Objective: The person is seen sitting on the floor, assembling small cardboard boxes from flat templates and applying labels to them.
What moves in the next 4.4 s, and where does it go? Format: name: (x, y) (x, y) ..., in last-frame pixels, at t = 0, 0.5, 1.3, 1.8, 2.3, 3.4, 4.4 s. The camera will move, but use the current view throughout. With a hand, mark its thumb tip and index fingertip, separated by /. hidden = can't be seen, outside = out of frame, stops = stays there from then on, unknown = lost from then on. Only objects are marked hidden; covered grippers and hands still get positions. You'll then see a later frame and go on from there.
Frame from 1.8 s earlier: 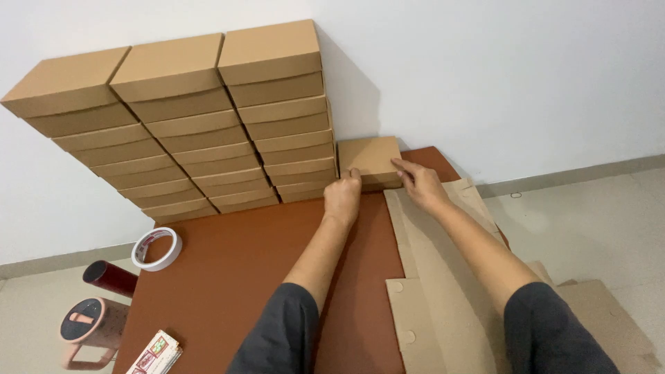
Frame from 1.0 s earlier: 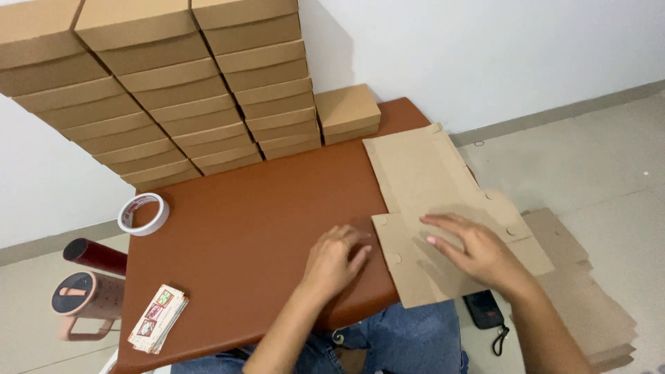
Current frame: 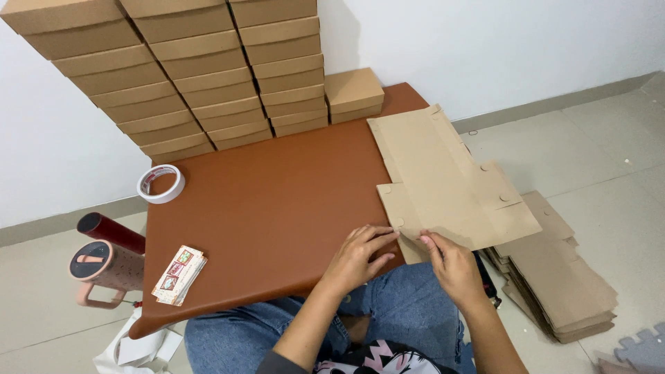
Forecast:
die-cut cardboard box template: (442, 185) (443, 187) (521, 102) (535, 48) (298, 218) (285, 218) (288, 229)
left hand: (391, 257)/(397, 237) (396, 263)/(408, 245) (389, 263)/(403, 244) (387, 263)/(397, 238) (276, 307)/(228, 272) (261, 294)/(245, 251) (235, 267)/(221, 252)
right hand: (424, 240)/(423, 239) (448, 253)/(447, 231) (573, 161)/(577, 154) (595, 199)/(592, 207) (310, 287)/(296, 274) (279, 301)/(263, 262) (353, 236)/(351, 207)

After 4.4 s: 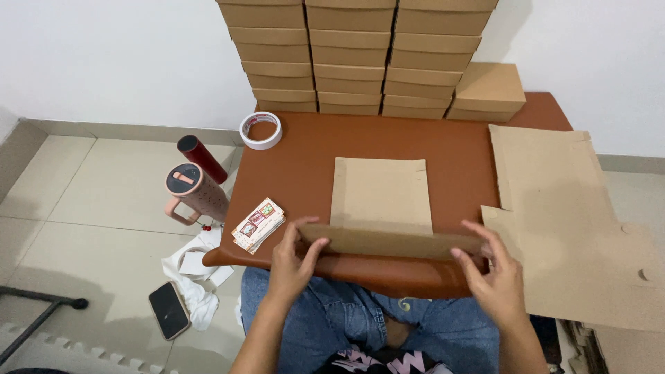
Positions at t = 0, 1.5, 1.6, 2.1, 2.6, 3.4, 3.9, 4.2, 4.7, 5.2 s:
die-cut cardboard box template: (382, 220) (395, 203) (396, 221) (388, 224) (387, 217) (385, 218) (390, 219) (380, 221) (377, 195) (352, 202)
left hand: (326, 241)/(318, 222) (339, 205)/(334, 198) (334, 216)/(335, 215) (343, 231)/(335, 222) (344, 224)/(333, 200) (348, 200)/(357, 174) (342, 203)/(343, 166) (342, 195)/(345, 181) (306, 161)/(303, 156) (255, 198)/(252, 201)
right hand: (456, 256)/(465, 225) (445, 213)/(455, 204) (452, 217)/(455, 219) (432, 236)/(440, 225) (388, 250)/(402, 223) (414, 216)/(410, 179) (369, 215)/(355, 187) (362, 238)/(363, 212) (399, 243)/(390, 235) (396, 246)/(374, 239)

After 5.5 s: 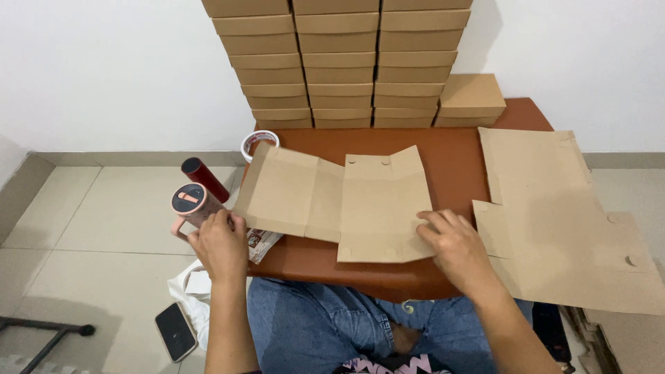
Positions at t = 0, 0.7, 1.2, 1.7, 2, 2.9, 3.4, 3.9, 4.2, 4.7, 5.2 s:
die-cut cardboard box template: (341, 204) (344, 201) (344, 197) (345, 192) (355, 185) (366, 199) (359, 198) (357, 197) (349, 193) stops
left hand: (233, 216)/(235, 220) (407, 252)/(405, 230) (370, 253)/(373, 227) (357, 216)/(344, 193) (360, 214)/(348, 198) (393, 251)/(369, 219) (393, 254)/(389, 220) (396, 254)/(386, 221) (394, 253)/(369, 208) (395, 252)/(374, 218) (395, 249)/(374, 215)
right hand: (440, 241)/(419, 235) (425, 228)/(426, 218) (424, 237)/(415, 229) (378, 221)/(406, 207) (393, 220)/(410, 202) (430, 235)/(453, 201) (391, 251)/(396, 226) (404, 227)/(427, 179) (391, 238)/(393, 210) (365, 206)/(365, 185) (376, 185)/(380, 161)

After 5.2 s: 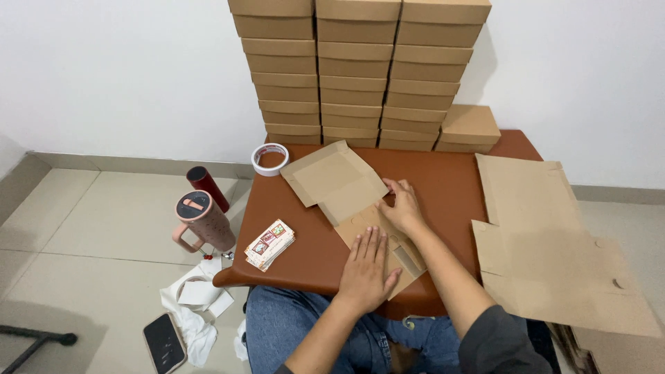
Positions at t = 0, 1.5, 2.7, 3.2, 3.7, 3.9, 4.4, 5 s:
die-cut cardboard box template: (354, 211) (374, 200) (385, 192) (380, 195) (381, 194) (376, 193) (385, 197) (385, 204)
left hand: (400, 268)/(381, 233) (311, 236)/(320, 206) (298, 193)/(300, 177) (295, 189)/(298, 181) (297, 190)/(296, 183) (294, 189)/(300, 182) (393, 230)/(397, 204) (422, 258)/(422, 258)
right hand: (381, 205)/(385, 183) (397, 222)/(393, 199) (316, 195)/(314, 192) (349, 175)/(344, 160) (315, 169)/(326, 154) (347, 171)/(353, 144) (450, 254)/(456, 244) (437, 259)/(431, 250)

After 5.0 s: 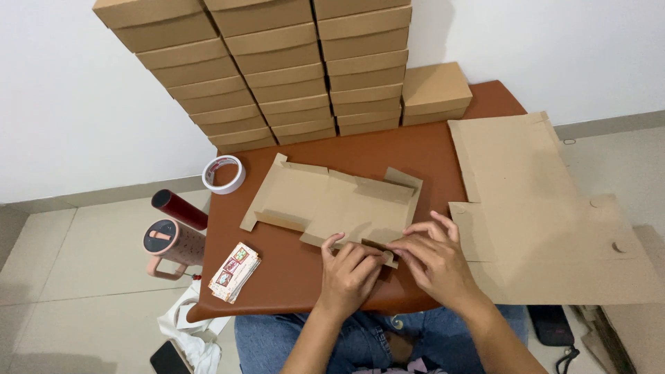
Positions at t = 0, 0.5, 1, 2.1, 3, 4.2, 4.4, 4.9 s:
die-cut cardboard box template: (335, 206) (332, 207) (331, 210) (328, 212) (366, 222) (353, 232) (352, 230) (352, 219)
left hand: (382, 259)/(382, 259) (383, 262)/(380, 270) (383, 270)/(382, 274) (381, 268)/(378, 267) (321, 294)/(333, 271) (340, 285)/(336, 287) (328, 280)/(325, 284) (326, 284)/(328, 283)
right hand: (401, 255)/(392, 247) (398, 257)/(394, 255) (399, 258)/(395, 257) (392, 257)/(397, 264) (397, 307)/(394, 301) (364, 304)/(360, 300) (359, 300)/(356, 298) (341, 295)/(350, 301)

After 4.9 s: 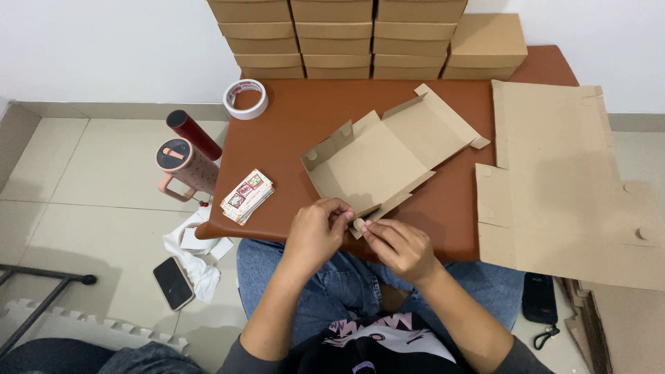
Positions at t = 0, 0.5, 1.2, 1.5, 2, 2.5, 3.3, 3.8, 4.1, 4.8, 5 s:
die-cut cardboard box template: (387, 158) (387, 162) (391, 165) (390, 162) (392, 159) (385, 162) (383, 175) (388, 184) stops
left hand: (348, 219)/(350, 218) (343, 217)/(344, 217) (343, 220)/(344, 221) (350, 240)/(351, 222) (353, 234)/(348, 227) (338, 225)/(334, 227) (377, 228)/(380, 230) (374, 230)/(369, 243) (378, 230)/(373, 241) stops
right hand: (363, 229)/(370, 237) (359, 230)/(365, 239) (358, 225)/(360, 237) (357, 221)/(365, 230) (357, 219)/(361, 222) (385, 217)/(379, 200) (416, 212)/(415, 209) (390, 221)/(387, 224) (385, 221)/(383, 222) stops

